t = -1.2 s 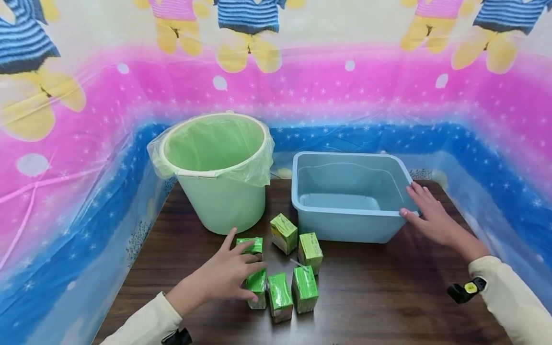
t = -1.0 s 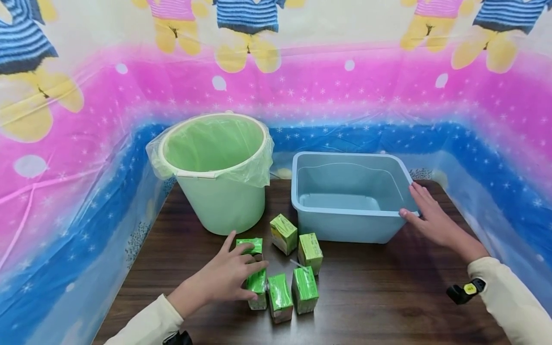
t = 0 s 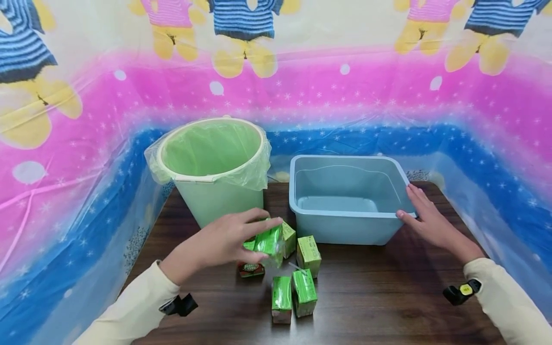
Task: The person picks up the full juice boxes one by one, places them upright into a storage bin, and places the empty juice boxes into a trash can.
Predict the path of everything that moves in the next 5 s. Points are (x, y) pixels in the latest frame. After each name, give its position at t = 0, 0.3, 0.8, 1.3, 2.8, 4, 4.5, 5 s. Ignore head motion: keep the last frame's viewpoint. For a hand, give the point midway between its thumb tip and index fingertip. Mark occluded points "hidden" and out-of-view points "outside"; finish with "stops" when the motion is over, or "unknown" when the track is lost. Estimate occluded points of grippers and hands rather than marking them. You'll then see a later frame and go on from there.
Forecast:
green juice box: (270, 245) (289, 220) (312, 180) (337, 165) (330, 193) (324, 194) stops
left hand: (271, 237) (287, 210) (311, 169) (335, 153) (326, 185) (325, 188) (289, 253) (290, 286)

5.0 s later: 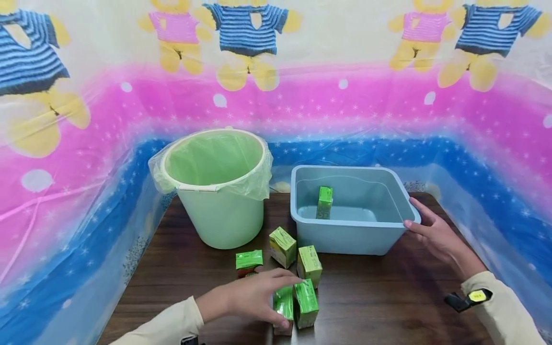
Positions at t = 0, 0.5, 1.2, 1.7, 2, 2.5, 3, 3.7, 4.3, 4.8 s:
green and brown juice box: (284, 309) (284, 309) (281, 290) (309, 220) (329, 188) (343, 174) (354, 190) (353, 208) stops
left hand: (292, 294) (290, 295) (283, 278) (308, 208) (326, 175) (340, 163) (352, 180) (349, 194) (354, 181) (309, 209)

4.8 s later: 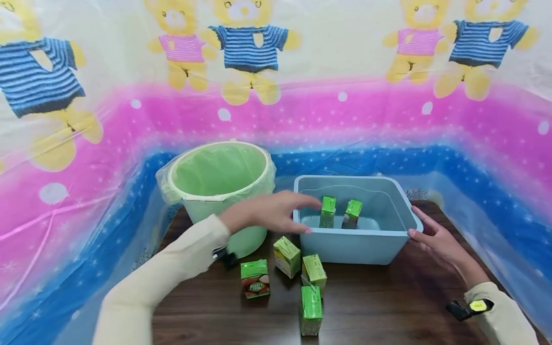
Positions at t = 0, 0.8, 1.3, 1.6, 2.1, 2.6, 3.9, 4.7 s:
green and brown juice box: (255, 279) (255, 279) (256, 277) (257, 277) (256, 277) (270, 260) (357, 199) (373, 197)
left hand: (311, 216) (258, 254) (256, 266) (256, 266) (255, 265) (269, 249) (351, 189) (369, 185)

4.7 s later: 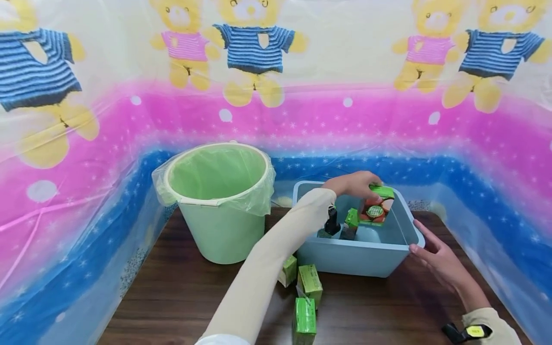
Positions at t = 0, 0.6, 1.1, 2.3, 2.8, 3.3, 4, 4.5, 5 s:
green and brown juice box: (376, 206) (381, 211) (378, 225) (372, 230) stops
left hand: (372, 193) (378, 199) (372, 214) (378, 200) (355, 210) (272, 171) (170, 166) (170, 173) (170, 173)
right hand: (399, 229) (400, 229) (401, 229) (401, 229) (400, 229) (399, 230) (400, 231) (399, 230) (427, 217)

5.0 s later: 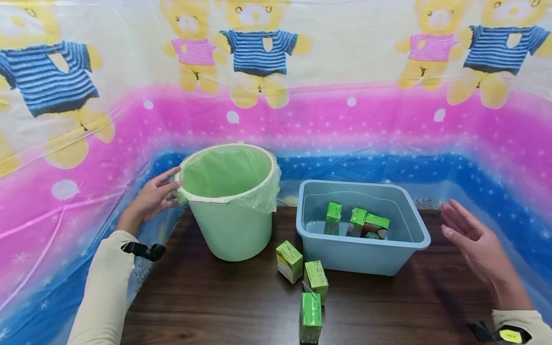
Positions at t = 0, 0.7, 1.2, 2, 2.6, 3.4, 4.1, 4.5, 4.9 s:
green juice box with straw: (310, 317) (310, 317) (314, 313) (320, 309) (305, 242) (247, 153) (223, 167) (223, 183) hidden
right hand: (432, 214) (336, 272) (307, 293) (303, 287) (292, 231) (239, 137) (213, 150) (213, 153) (218, 149)

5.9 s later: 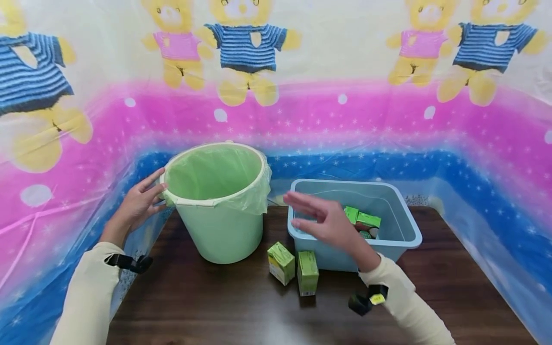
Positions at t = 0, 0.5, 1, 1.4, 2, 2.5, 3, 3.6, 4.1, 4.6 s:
yellow-green juice box: (308, 273) (308, 273) (308, 273) (304, 271) (303, 271) (304, 276) (303, 273) (306, 254) (295, 225) (269, 187)
right hand: (284, 207) (310, 258) (315, 259) (303, 260) (293, 257) (298, 262) (297, 261) (300, 246) (294, 221) (269, 184)

